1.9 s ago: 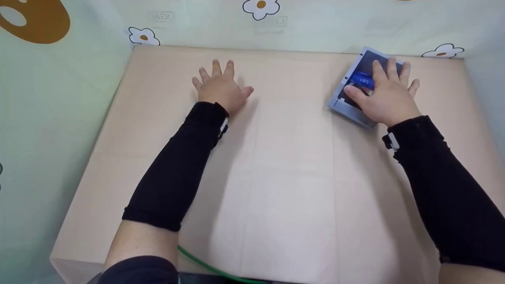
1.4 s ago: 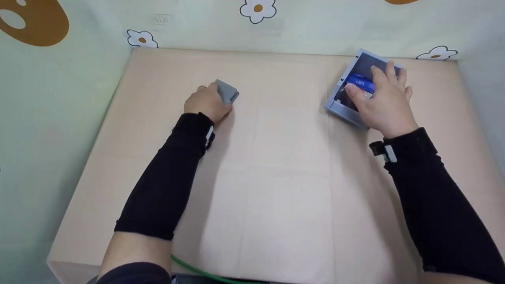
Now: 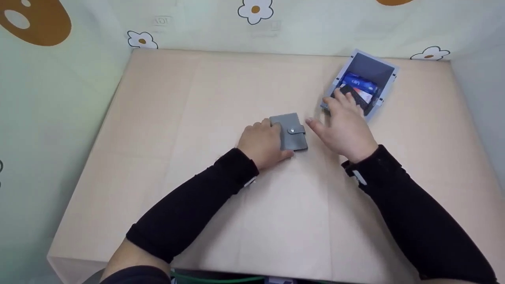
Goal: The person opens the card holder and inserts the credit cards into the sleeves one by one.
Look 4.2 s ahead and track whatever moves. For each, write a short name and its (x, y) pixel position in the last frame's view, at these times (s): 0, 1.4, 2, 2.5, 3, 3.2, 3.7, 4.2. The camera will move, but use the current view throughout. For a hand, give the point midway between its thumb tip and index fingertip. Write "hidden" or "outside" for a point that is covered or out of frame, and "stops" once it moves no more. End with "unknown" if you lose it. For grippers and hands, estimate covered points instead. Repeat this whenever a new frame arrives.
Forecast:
gray card holder: hidden (300, 144) (301, 144) (301, 144) (301, 144) (301, 144) (297, 146) (287, 145)

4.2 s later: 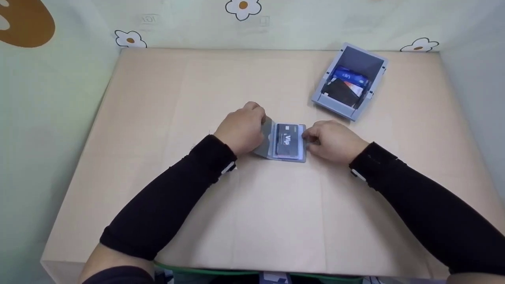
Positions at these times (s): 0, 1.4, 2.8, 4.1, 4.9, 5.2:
left hand: (257, 130) (291, 145) (285, 137) (273, 127) (255, 128) (254, 130)
right hand: (303, 145) (297, 145) (295, 145) (291, 152) stops

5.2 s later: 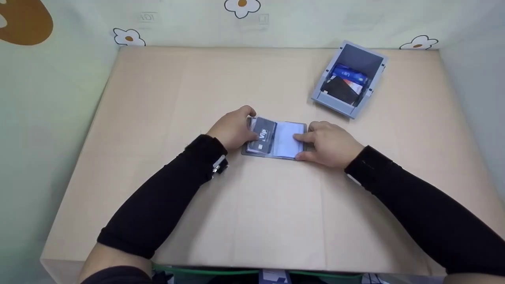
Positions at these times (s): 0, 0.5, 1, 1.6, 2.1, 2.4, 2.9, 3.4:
black credit card: (342, 90) (342, 90) (342, 90) (342, 90) (333, 87) stops
left hand: (254, 128) (255, 127) (256, 127) (261, 132) (261, 129) (264, 128) stops
right hand: (292, 150) (294, 150) (308, 127) (339, 91) (342, 93) (344, 89) (346, 84) (348, 84)

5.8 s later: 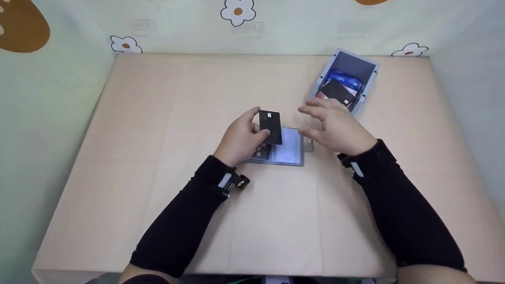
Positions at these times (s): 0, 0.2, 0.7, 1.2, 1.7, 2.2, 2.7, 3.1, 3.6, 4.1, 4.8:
black credit card: hidden (265, 131) (266, 137) (266, 140) (267, 142) (270, 142) (274, 143) (278, 144) (282, 144) (285, 144) (288, 146)

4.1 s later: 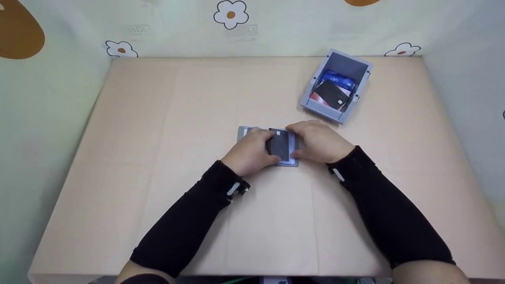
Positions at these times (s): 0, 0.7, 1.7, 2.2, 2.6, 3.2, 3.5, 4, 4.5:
black credit card: (279, 145) (283, 147) (281, 142) (273, 142) (267, 142) (258, 142) stops
left hand: (274, 148) (277, 151) (281, 146) (269, 138) (262, 134) (251, 129) (249, 135) (247, 141) (246, 139)
right hand: (287, 144) (287, 142) (284, 140) (284, 137) (284, 139) (285, 139) (287, 137) (309, 107) (329, 99)

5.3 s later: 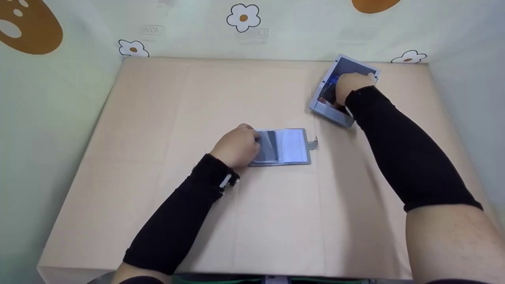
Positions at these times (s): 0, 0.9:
right hand: (340, 97) (337, 79)

